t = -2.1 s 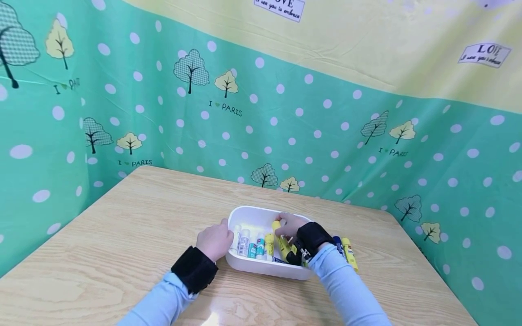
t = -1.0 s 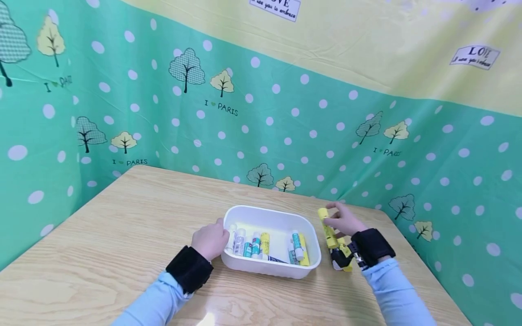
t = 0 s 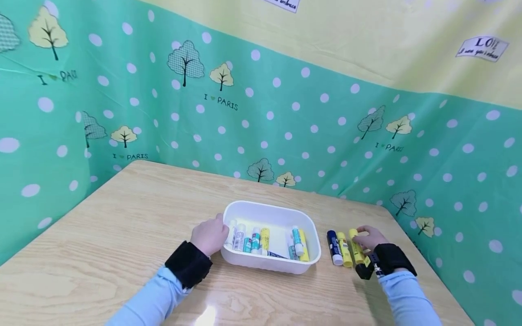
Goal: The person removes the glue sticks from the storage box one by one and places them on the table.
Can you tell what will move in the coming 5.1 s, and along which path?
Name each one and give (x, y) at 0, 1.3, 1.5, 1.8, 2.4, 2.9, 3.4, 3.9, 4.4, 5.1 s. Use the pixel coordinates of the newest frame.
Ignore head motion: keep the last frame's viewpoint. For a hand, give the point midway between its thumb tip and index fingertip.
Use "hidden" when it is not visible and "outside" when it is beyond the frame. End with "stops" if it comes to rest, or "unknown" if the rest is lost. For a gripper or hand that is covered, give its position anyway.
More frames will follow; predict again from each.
yellow glue stick: (356, 246) (348, 247) stops
right hand: (356, 238) (348, 240) (346, 239) (345, 239) (344, 237) (347, 234) (330, 218) (292, 207) (267, 214) (259, 233)

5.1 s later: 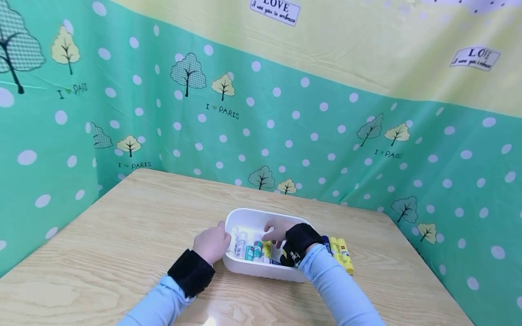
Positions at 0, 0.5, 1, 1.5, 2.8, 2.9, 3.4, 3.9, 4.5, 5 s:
yellow glue stick: (268, 250) (267, 249) (267, 250) (275, 245) (276, 240) (279, 238) (302, 230) (339, 236) (357, 252) (353, 252)
right hand: (260, 239) (264, 243) (266, 247) (264, 238) (265, 236) (267, 233) (293, 221) (333, 227) (355, 242) (352, 243)

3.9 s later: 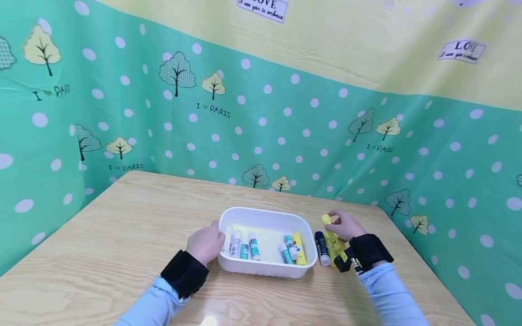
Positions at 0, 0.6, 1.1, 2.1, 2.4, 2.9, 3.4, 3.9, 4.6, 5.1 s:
yellow glue stick: (332, 232) (351, 246) (347, 247) (342, 248) stops
right hand: (326, 223) (349, 237) (345, 239) (340, 241) (341, 241) (341, 241) (343, 234) (342, 230) (298, 208) (287, 227)

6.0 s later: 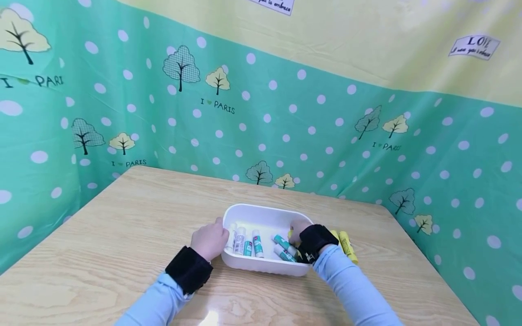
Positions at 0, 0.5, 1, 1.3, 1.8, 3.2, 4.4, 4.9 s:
yellow glue stick: (294, 242) (293, 242) (292, 242) (291, 242) (292, 239) (344, 231) (354, 246) (353, 246)
right hand: (290, 241) (285, 239) (283, 239) (282, 238) (281, 235) (335, 219) (352, 237) (351, 238)

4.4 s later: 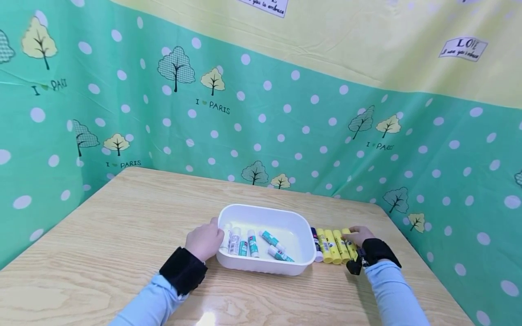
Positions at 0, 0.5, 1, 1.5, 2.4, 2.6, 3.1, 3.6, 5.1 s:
left hand: (214, 226) (214, 227) (214, 227) (214, 227) (214, 226) (214, 227) (214, 227) (206, 228) (226, 214)
right hand: (347, 236) (346, 237) (347, 238) (348, 239) (328, 217) (315, 219) (303, 224) (293, 228) (295, 229)

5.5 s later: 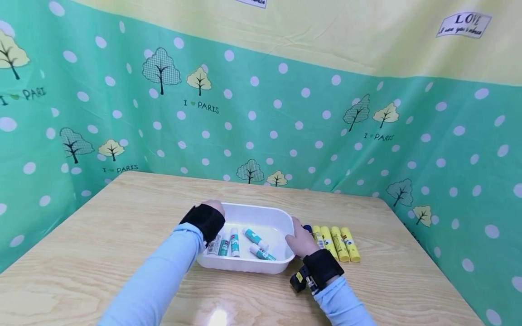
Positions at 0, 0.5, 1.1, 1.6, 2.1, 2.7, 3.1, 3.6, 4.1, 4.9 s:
white glue stick: (214, 244) (214, 244) (223, 247) (223, 247) (209, 230) (194, 210) (178, 224) (184, 239) stops
left hand: (210, 225) (214, 232) (212, 235) (216, 235) unknown

